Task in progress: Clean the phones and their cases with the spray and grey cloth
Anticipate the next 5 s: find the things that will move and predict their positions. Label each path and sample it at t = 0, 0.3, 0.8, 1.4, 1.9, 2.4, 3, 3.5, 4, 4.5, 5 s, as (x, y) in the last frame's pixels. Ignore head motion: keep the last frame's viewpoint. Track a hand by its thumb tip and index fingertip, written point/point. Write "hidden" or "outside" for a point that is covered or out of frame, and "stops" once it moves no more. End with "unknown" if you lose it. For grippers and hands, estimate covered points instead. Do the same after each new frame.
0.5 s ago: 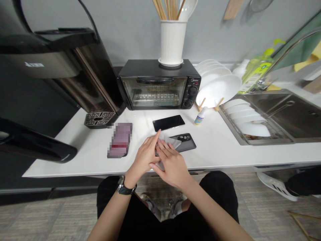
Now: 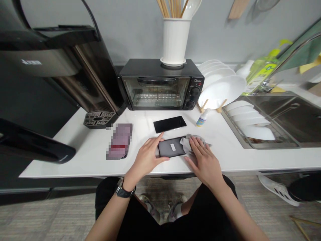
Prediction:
grey cleaning cloth: (193, 143) (172, 142) (193, 148) (171, 140) (184, 152) (166, 143) (184, 142) (178, 152) (174, 140) (187, 153) (168, 145)
left hand: (167, 158)/(165, 133) (162, 154)/(163, 132) (166, 158)/(164, 131) (155, 151)/(159, 129) (166, 159)/(160, 128) (161, 154)/(160, 129) (167, 159)/(163, 130) (164, 158)/(164, 131) (165, 156)/(164, 131) (166, 158)/(165, 133) (160, 155)/(164, 132)
right hand: (185, 157)/(190, 138) (154, 157)/(162, 138) (186, 165)/(187, 146) (156, 150)/(159, 135) (182, 168)/(186, 149) (145, 171)/(159, 143) (171, 156)/(180, 137) (177, 172)/(176, 153) (161, 152)/(170, 136) (187, 164)/(188, 146) (154, 159)/(161, 142)

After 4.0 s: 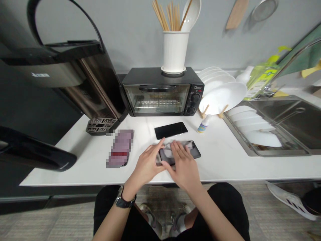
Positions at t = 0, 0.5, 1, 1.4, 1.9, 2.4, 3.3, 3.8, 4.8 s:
grey cleaning cloth: (176, 147) (189, 161) (169, 152) (191, 158) (169, 153) (190, 153) (190, 154) (170, 155) (174, 146)
left hand: (167, 165)/(165, 139) (168, 166)/(166, 140) (161, 163)/(165, 139) (168, 167)/(166, 140) (158, 161)/(162, 138) (168, 167)/(166, 138) (169, 167)/(163, 136) (158, 159)/(161, 138) (164, 164)/(166, 139)
right hand: (163, 161)/(171, 144) (189, 173)/(190, 154) (155, 167)/(162, 149) (191, 170)/(193, 152) (155, 167)/(158, 151) (192, 165)/(191, 149) (195, 166)/(194, 149) (155, 168)/(155, 150) (166, 158)/(170, 144)

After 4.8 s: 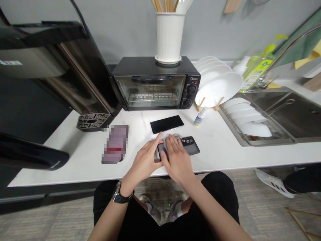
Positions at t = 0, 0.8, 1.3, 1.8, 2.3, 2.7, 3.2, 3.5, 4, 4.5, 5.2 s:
grey cleaning cloth: (171, 139) (191, 141) (174, 140) (180, 144) (182, 155) (170, 143) (165, 143) (167, 156) (176, 143) (176, 139) (187, 146)
dark translucent phone case: (180, 147) (175, 148) (174, 149) (176, 150) (176, 148) (178, 147) (177, 146) (174, 145) (173, 147) (172, 146) (173, 144)
left hand: (161, 157)/(162, 133) (167, 162)/(164, 133) (163, 159)/(160, 132) (167, 159)/(164, 131) (166, 158)/(163, 133) (160, 155)/(162, 132) (161, 155)/(160, 131) (161, 156)/(158, 130) (167, 158)/(159, 130) stops
right hand: (163, 152)/(166, 138) (184, 150)/(191, 135) (170, 152)/(170, 138) (182, 147)/(176, 139) (183, 170)/(181, 152) (159, 157)/(162, 142) (164, 151)/(165, 138) (169, 170)/(167, 152) (173, 148)/(175, 135) (180, 142)/(175, 133) (186, 156)/(188, 140)

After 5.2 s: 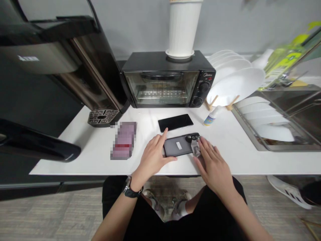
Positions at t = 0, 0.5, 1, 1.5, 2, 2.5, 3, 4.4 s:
grey cleaning cloth: (196, 147) (188, 137) (171, 147) (190, 134) (197, 131) (197, 134) (214, 145) (199, 144)
dark translucent phone case: (182, 145) (182, 146) (184, 145) (182, 145) (182, 145) (184, 147) (191, 142) (177, 125)
dark grey smartphone: (176, 123) (176, 123) (176, 123) (176, 123) (176, 123) (176, 123) (176, 123) (175, 148)
left hand: (176, 159)/(168, 129) (174, 157)/(167, 129) (166, 155)/(165, 128) (174, 157)/(169, 130) (174, 158)/(167, 129) (173, 157)/(169, 133) (178, 152)/(174, 147) (165, 153)/(167, 152)
right hand: (195, 158)/(197, 141) (187, 143)/(185, 132) (171, 167)/(163, 150) (180, 144)/(183, 131) (190, 146)/(187, 131) (197, 149)/(186, 137) (216, 144)/(212, 141) (198, 127)/(191, 132)

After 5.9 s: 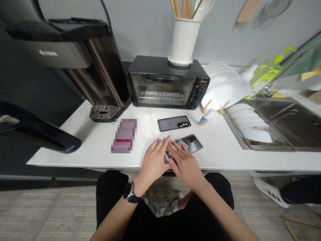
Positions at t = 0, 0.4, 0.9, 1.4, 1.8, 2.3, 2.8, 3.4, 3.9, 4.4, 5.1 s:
grey cleaning cloth: (177, 147) (198, 143) (178, 149) (200, 139) (177, 143) (203, 141) (177, 143) (208, 142) (177, 140) (192, 149) (176, 145)
left hand: (172, 158)/(172, 136) (177, 161)/(172, 135) (167, 158)/(169, 134) (175, 160)/(170, 134) (164, 157)/(168, 135) (175, 160)/(171, 134) (163, 157)/(168, 136) (176, 161)/(173, 136) (165, 156)/(167, 135) (175, 160)/(169, 134) (166, 156)/(166, 135)
right hand: (172, 159)/(168, 145) (194, 158)/(197, 141) (165, 166)/(165, 147) (191, 148)/(196, 134) (165, 160)/(167, 144) (196, 150)/(198, 136) (166, 162)/(166, 145) (198, 154)/(199, 140) (165, 154)/(167, 139) (184, 170)/(184, 151) (160, 165)/(167, 143)

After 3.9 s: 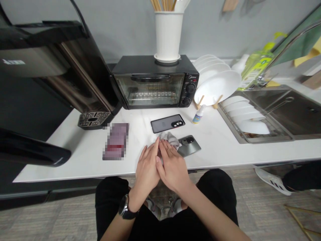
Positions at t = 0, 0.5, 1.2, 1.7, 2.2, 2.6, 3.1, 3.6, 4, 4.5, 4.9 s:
grey cleaning cloth: (170, 141) (186, 149) (168, 147) (191, 149) (170, 144) (184, 152) (174, 144) (183, 154) (184, 141) (175, 154) (194, 139)
left hand: (159, 159)/(159, 138) (170, 162)/(161, 136) (160, 159)/(157, 138) (170, 163)/(162, 136) (159, 161)/(158, 137) (168, 163)/(162, 137) (165, 161)/(162, 137) (166, 162)/(161, 136) (167, 161)/(164, 137) (163, 162)/(160, 136) (170, 162)/(163, 136)
right hand: (157, 157)/(160, 141) (179, 173)/(178, 153) (152, 170)/(159, 146) (187, 163)/(192, 142) (156, 164)/(160, 142) (185, 168)/(187, 148) (161, 160)/(167, 137) (183, 170)/(185, 149) (170, 152)/(176, 133) (173, 175)/(172, 155) (189, 150)/(194, 134)

